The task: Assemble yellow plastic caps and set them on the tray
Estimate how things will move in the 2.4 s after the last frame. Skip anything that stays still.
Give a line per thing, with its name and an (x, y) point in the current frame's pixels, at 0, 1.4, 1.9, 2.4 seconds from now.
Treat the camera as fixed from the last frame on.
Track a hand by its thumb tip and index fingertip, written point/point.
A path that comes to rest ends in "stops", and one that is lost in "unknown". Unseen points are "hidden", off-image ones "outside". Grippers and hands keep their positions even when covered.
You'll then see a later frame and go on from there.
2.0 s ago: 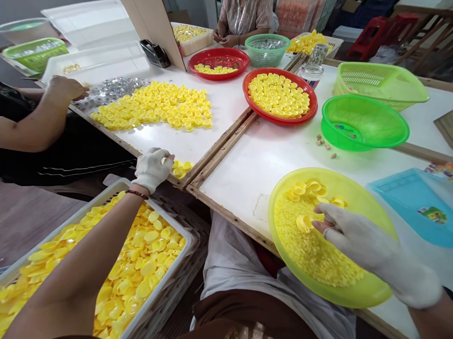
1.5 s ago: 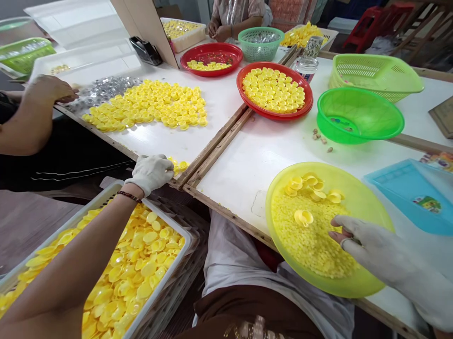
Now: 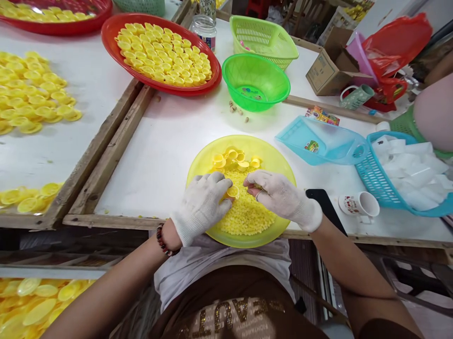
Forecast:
right hand: (252, 189)/(244, 189) (253, 217)/(248, 207) (234, 194)/(226, 192) (252, 208)/(247, 204)

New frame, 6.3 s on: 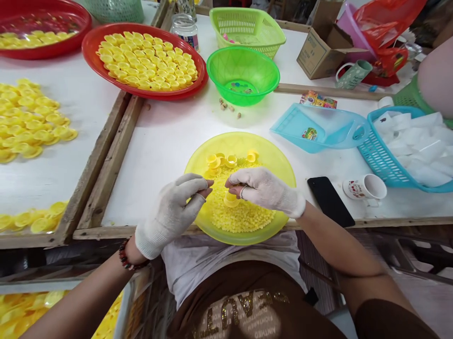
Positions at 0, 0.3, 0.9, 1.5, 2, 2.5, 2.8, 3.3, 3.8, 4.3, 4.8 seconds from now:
yellow plastic cap: (231, 200) (230, 198) (21, 185) hidden hidden hidden hidden hidden hidden hidden hidden
yellow plastic cap: hidden hidden hidden hidden (219, 160) (223, 195) (226, 198) (227, 193) (209, 188) hidden hidden
yellow plastic cap: hidden hidden hidden hidden hidden hidden hidden hidden (230, 167) (222, 192) (222, 192)
left hand: (207, 191)/(212, 189) (234, 205)/(232, 194) (48, 176)/(34, 179) (136, 172)/(136, 167) (216, 172)/(218, 173) (223, 200)/(225, 174) (223, 203)/(226, 187) (225, 200)/(225, 191) (214, 194)/(210, 182) unknown
right hand: (232, 190)/(229, 194) (256, 196)/(250, 200) (239, 169)/(234, 168) (227, 176)/(227, 174) (249, 207)/(244, 205) (234, 195)/(222, 193) (256, 195)/(252, 199) (247, 191)/(236, 193) (237, 164)/(237, 168) (244, 198)/(242, 192) (238, 196)/(232, 198)

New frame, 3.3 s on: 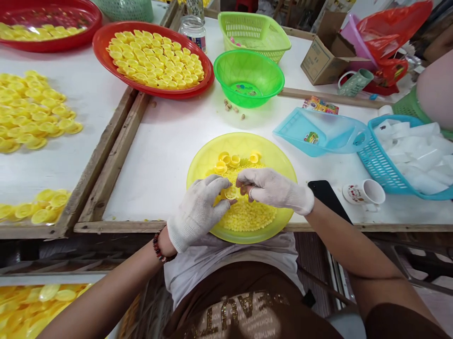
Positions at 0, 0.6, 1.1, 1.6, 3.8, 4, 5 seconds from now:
yellow plastic cap: (231, 192) (215, 185) hidden hidden hidden hidden hidden
yellow plastic cap: hidden (233, 167) (225, 191) (225, 191) hidden hidden hidden
left hand: (229, 198)/(229, 189) (219, 192)/(216, 180) unknown
right hand: (250, 191)/(240, 192) (241, 164)/(240, 168) (246, 198)/(245, 192) (241, 195)/(236, 197) (237, 186)/(231, 186) (252, 214)/(250, 199) (259, 197)/(252, 203)

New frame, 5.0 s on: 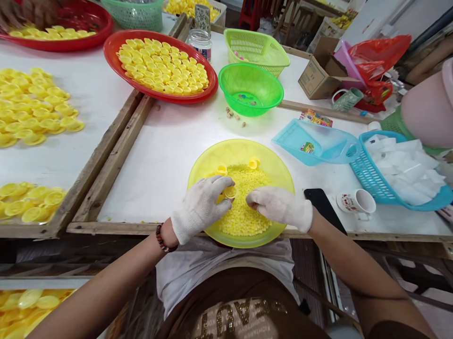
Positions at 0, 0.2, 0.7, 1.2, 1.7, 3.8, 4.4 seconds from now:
yellow plastic cap: (229, 192) (219, 197) (206, 190) outside hidden hidden hidden
yellow plastic cap: (222, 170) (222, 170) (222, 170) (223, 174) (224, 202) (174, 177) (199, 186)
left hand: (230, 198)/(231, 186) (232, 202)/(228, 190) (211, 193)/(208, 182) outside outside (182, 184)/(176, 169) (201, 194)/(203, 177)
right hand: (258, 202)/(251, 208) (248, 195)/(241, 199) (250, 190)/(241, 189) (227, 172)/(220, 175) (233, 194)/(232, 197) (257, 165)/(252, 167) (242, 189)/(242, 183)

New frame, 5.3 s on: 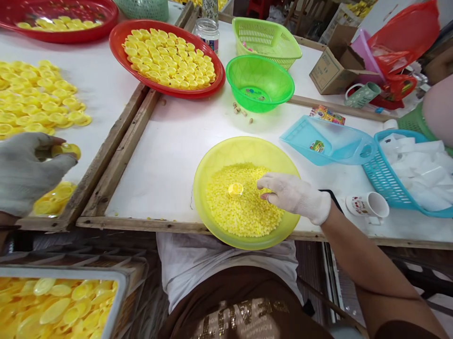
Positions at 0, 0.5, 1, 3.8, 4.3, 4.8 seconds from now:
yellow plastic cap: (107, 175) (69, 171) hidden hidden hidden hidden
yellow plastic cap: (236, 189) (237, 183) (223, 184) hidden hidden hidden
right hand: (262, 192)/(255, 190) (238, 191)/(235, 184) (220, 190)/(219, 183) unknown

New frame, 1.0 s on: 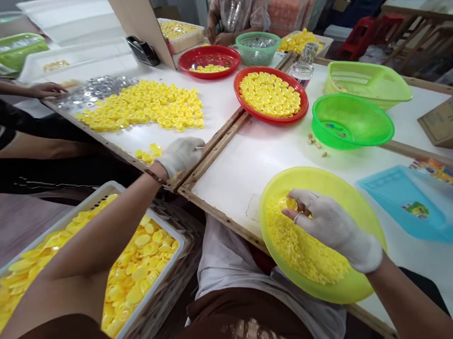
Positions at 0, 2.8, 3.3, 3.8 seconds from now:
blue plastic scoop: (414, 204) hidden outside outside
left hand: (202, 151)/(203, 154) outside outside outside

